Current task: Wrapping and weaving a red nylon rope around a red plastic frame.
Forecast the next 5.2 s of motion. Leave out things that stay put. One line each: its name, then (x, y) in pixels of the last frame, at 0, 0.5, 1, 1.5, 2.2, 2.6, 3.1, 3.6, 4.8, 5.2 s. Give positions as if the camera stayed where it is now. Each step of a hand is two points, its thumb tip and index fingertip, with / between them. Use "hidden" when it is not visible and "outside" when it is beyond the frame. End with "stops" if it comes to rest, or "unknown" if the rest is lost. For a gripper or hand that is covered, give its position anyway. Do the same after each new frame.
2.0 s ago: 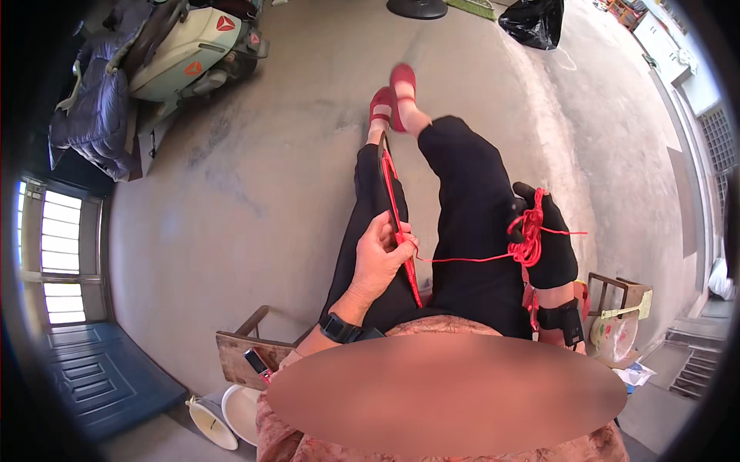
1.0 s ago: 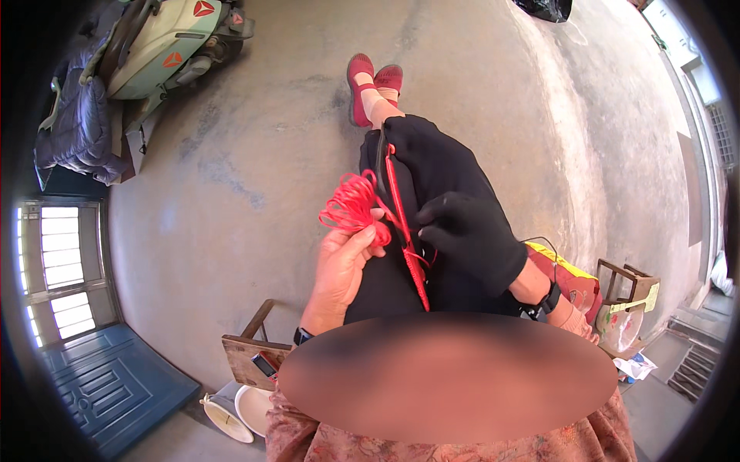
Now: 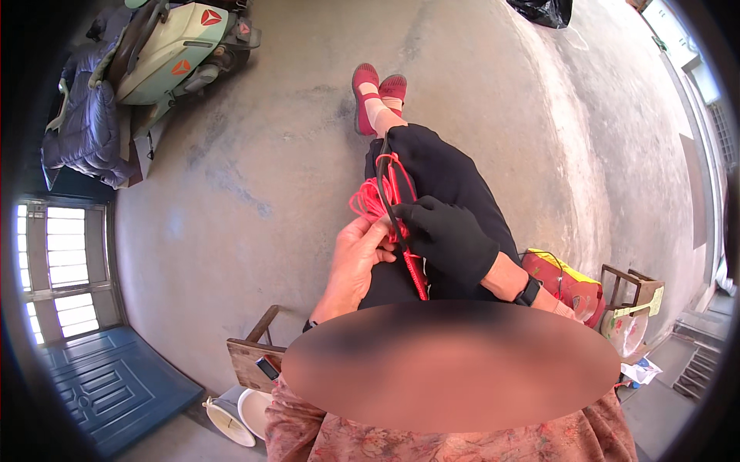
red nylon rope bundle: (377, 202) (483, 230) (470, 283) (542, 213) (397, 231) (268, 394) (321, 279) (333, 227) (401, 232) (535, 297)
left hand: (385, 214)/(391, 222) (366, 261)/(389, 285) (346, 284)/(369, 290) (364, 308)/(371, 325) (379, 224)/(388, 214) (185, 372)/(208, 370) (338, 250)/(331, 249) (335, 227)/(332, 215) (389, 235)/(396, 225) (350, 253)/(399, 285)
right hand: (413, 237)/(402, 217) (513, 214)/(483, 201) (463, 258)/(440, 264) (556, 189)/(541, 187) (417, 247)/(411, 199) (382, 240)/(372, 186) (468, 343)/(455, 339) (478, 201)/(467, 177) (414, 228)/(419, 224) (581, 257)/(540, 242)

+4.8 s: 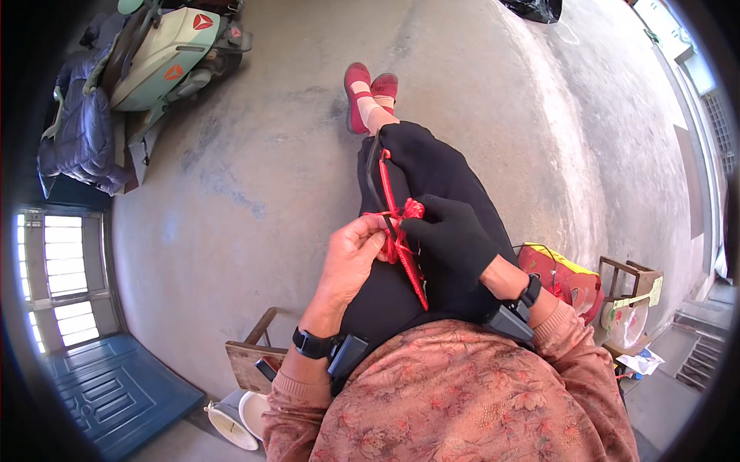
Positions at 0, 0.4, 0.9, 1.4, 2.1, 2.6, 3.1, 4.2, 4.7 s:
red nylon rope bundle: (395, 228) (531, 284) (631, 365) (407, 241) (397, 207) (372, 216) (368, 210) (312, 302) (170, 358)
black frame partly wrapped in red: (398, 226) (398, 226) (398, 226) (398, 226) (398, 226) (398, 226) (389, 230) (385, 215) (379, 200)
left hand: (383, 231)/(390, 221) (344, 247)/(394, 279) (374, 247)/(429, 268) (329, 298)/(356, 297) (377, 225)/(379, 205) (343, 209)/(344, 205) (361, 200)/(345, 201) (325, 320)/(329, 283) (159, 373)/(133, 311)
right hand: (408, 223)/(413, 219) (575, 243)/(534, 229) (609, 287)/(576, 273) (398, 258)/(407, 230) (425, 210)/(421, 194) (419, 223)/(418, 189) (393, 239)/(396, 217) (379, 275)/(369, 260) (371, 276)/(357, 259)

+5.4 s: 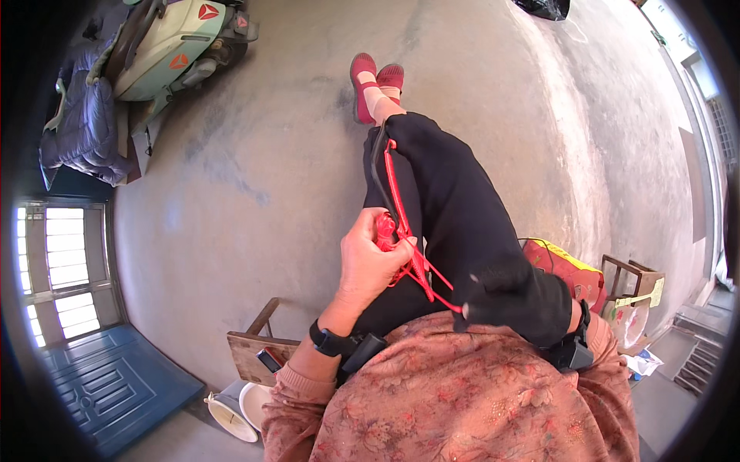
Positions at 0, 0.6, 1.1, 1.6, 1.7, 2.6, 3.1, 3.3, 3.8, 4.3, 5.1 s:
red nylon rope bundle: (388, 238) (389, 214) (387, 230) (504, 219) (519, 285) (484, 249) (392, 214) (369, 212) (268, 302) (375, 244) (398, 230)
left hand: (410, 236)/(391, 215) (375, 224)/(367, 181) (384, 211)/(388, 212) (382, 233)/(397, 238) (388, 230)/(415, 244) (341, 309)/(359, 316) (385, 215)/(391, 203) (354, 209)/(364, 202) (281, 298)/(269, 279) (399, 241)/(383, 232) (386, 214)/(385, 206)
right hand: (463, 312)/(458, 313) (410, 218)/(399, 195) (406, 214)/(400, 194) (501, 213)/(500, 173) (512, 310)/(500, 266) (465, 226)/(452, 211) (404, 198)/(401, 171) (410, 199)/(409, 163) (418, 305)/(408, 286) (444, 273)/(443, 277) (420, 220)/(419, 207)

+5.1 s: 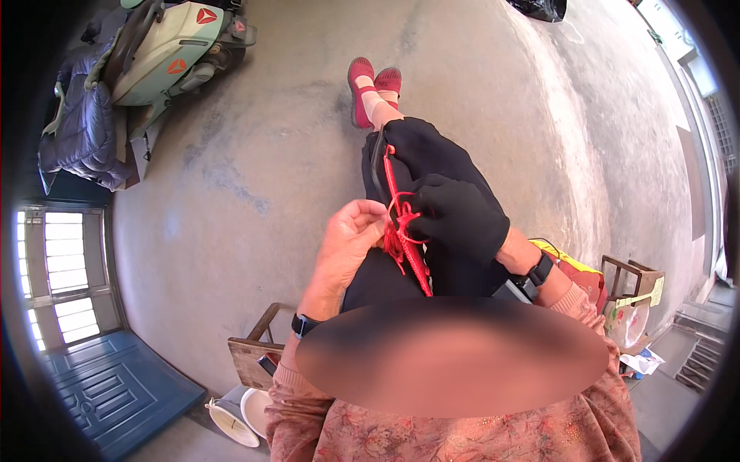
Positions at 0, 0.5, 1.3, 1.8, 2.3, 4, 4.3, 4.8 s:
red nylon rope bundle: (398, 234) (518, 312) (499, 178) (383, 204) (323, 224) (377, 230) (395, 225) (397, 226)
left hand: (386, 219)/(385, 211) (346, 227)/(385, 238) (353, 247)/(366, 228) (386, 216)/(380, 198) (302, 226)/(309, 212) (371, 212)/(378, 210) (384, 212)/(389, 205) (391, 219)/(397, 209)
right hand: (420, 225)/(419, 211) (548, 273)/(525, 258) (522, 147)/(503, 138) (387, 187)/(383, 162) (402, 196)/(411, 139) (407, 213)/(397, 203) (426, 202)/(419, 201) (417, 220)/(409, 192)

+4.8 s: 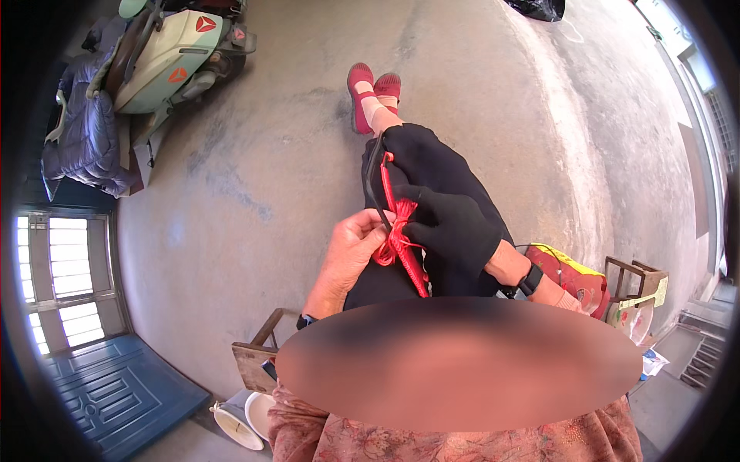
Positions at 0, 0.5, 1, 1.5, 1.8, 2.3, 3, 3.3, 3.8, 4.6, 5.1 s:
red nylon rope bundle: (395, 233) (398, 236) (543, 312) (608, 325) (531, 254) (553, 198) (364, 223) (273, 342) (359, 256) (382, 225) (518, 331)
left hand: (389, 227)/(395, 216) (388, 229)/(399, 225) (336, 245)/(381, 259) (341, 251)/(391, 263) (339, 286)/(364, 288) (351, 289)/(363, 304) (339, 220)/(348, 215) (227, 294)/(252, 291) (370, 246)/(362, 235) (371, 233)/(369, 222) (307, 245)/(353, 245)
right hand: (415, 227)/(407, 199) (414, 227)/(409, 204) (517, 215)/(488, 213) (584, 285)/(555, 289) (543, 220)/(522, 217) (560, 172)/(541, 166) (408, 226)/(403, 198) (382, 235)/(375, 205) (474, 314)/(466, 316) (401, 224)/(394, 209) (499, 309)/(477, 325)

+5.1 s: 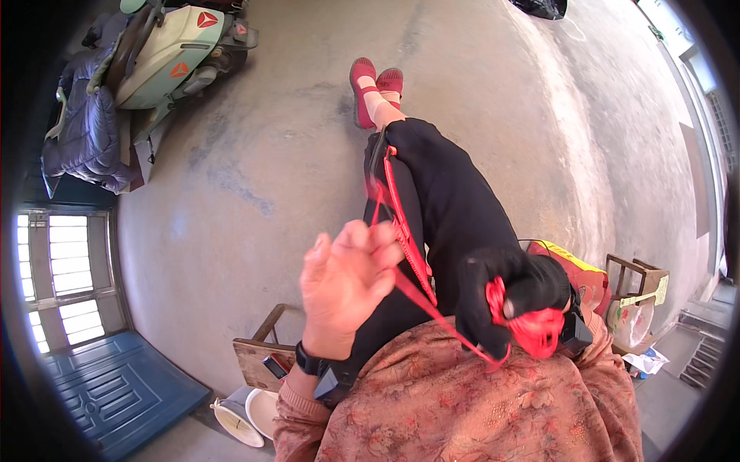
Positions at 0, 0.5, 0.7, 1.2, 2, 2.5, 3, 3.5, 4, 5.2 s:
red nylon rope bundle: (526, 323) (445, 261) (494, 201) (390, 210) (211, 333) (381, 234) (356, 212) (440, 251) (440, 248) (354, 217)
left hand: (312, 237)/(359, 237) (343, 329)/(355, 336) (339, 328)/(353, 341) (386, 218)/(386, 198) (177, 309)/(192, 291) (405, 236)/(384, 214) (353, 219)/(350, 202) (370, 227)/(389, 223) (315, 294)/(344, 287) (324, 210)/(338, 204)
right hand: (508, 301)/(485, 318) (421, 225)/(415, 234) (502, 192)/(490, 176) (401, 192)/(399, 186) (421, 255)/(417, 249) (472, 305)/(472, 308) (412, 210)/(409, 197) (455, 222)/(442, 210) (417, 236)/(411, 230) (416, 189)/(413, 157)

